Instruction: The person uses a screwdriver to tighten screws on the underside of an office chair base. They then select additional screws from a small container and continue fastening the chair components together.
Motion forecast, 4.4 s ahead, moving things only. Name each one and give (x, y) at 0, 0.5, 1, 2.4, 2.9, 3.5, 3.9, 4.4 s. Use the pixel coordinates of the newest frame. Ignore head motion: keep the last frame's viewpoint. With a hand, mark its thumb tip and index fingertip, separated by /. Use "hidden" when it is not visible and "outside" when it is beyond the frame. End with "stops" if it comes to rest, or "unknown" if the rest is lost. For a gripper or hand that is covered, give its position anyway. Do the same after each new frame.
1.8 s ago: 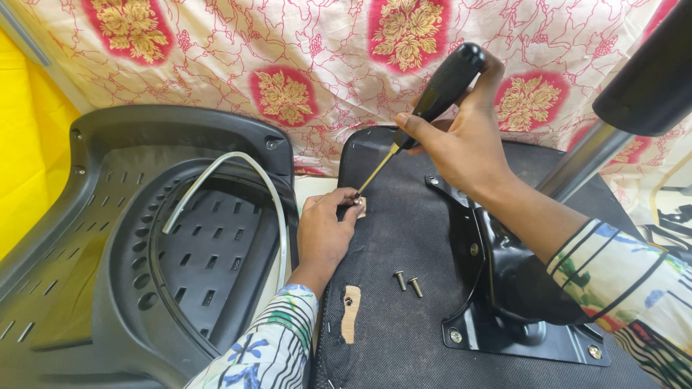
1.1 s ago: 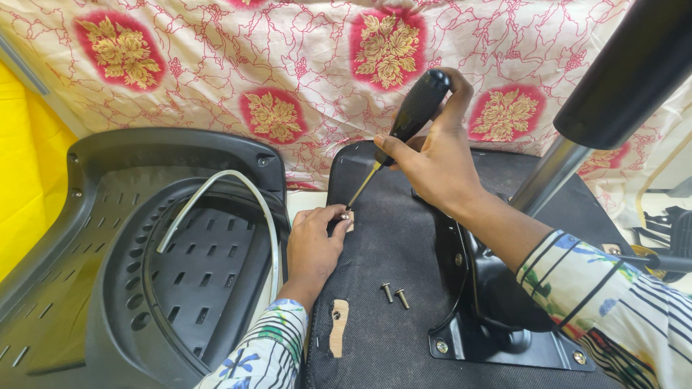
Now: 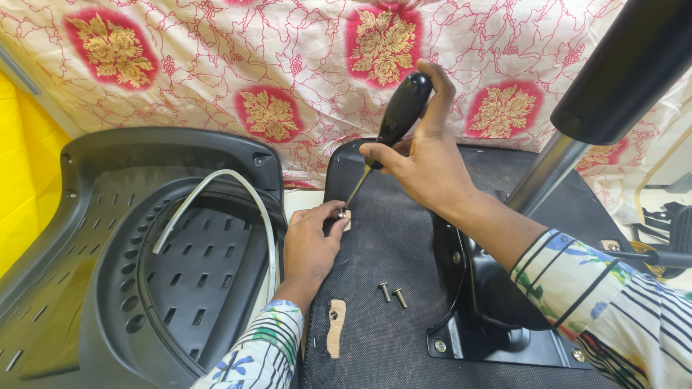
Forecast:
left hand: (346, 223)/(342, 204) (346, 221)/(347, 205) (346, 220)/(340, 212) (346, 221)/(335, 197) (349, 220)/(329, 192) stops
right hand: (367, 149)/(427, 65) (373, 130)/(395, 78) (388, 112)/(419, 69) (395, 108)/(425, 67) (396, 105)/(425, 64) (385, 115)/(413, 71) stops

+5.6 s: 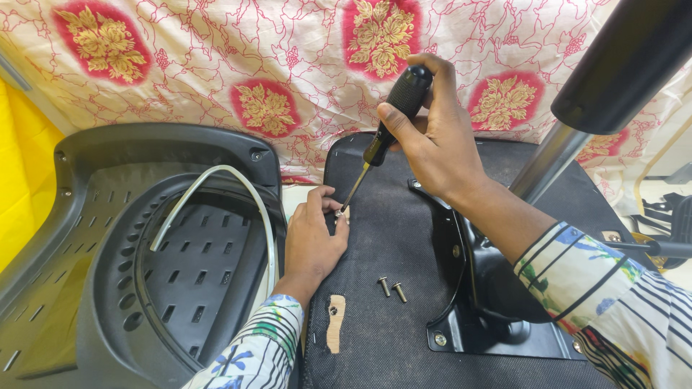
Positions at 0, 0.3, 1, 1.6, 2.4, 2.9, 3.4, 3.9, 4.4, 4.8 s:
black-handled screwdriver: (385, 137) (385, 136) (385, 137) (383, 137) (379, 139) (377, 140) (373, 143) (370, 143) stops
left hand: (345, 218)/(331, 189) (345, 218)/(331, 192) (347, 218)/(328, 193) (346, 217)/(332, 192) (346, 217)/(332, 193) (344, 220)/(335, 193) (344, 217)/(340, 202) (353, 219)/(330, 197) (353, 218)/(335, 207) (348, 217)/(336, 211)
right hand: (383, 108)/(414, 63) (383, 107)/(414, 62) (383, 108)/(414, 63) (381, 110)/(412, 61) (376, 115)/(409, 61) (370, 121)/(401, 67) (366, 126)/(397, 71) (374, 127)/(381, 67) (365, 126)/(389, 69) (373, 119)/(385, 72)

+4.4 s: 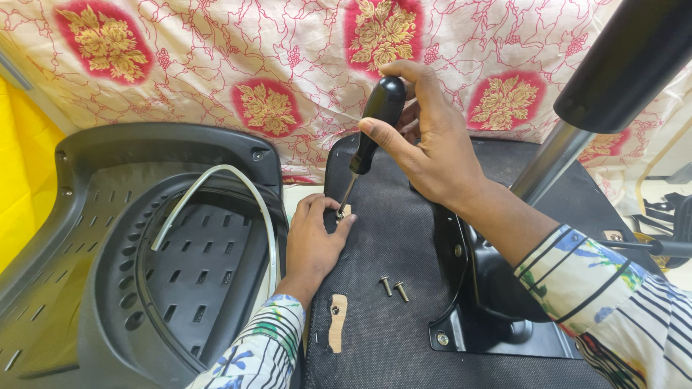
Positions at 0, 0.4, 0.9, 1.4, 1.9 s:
right hand: (364, 127)/(388, 70) (373, 120)/(384, 73) (374, 110)/(394, 77) (385, 103)/(381, 76) (400, 119)/(377, 85)

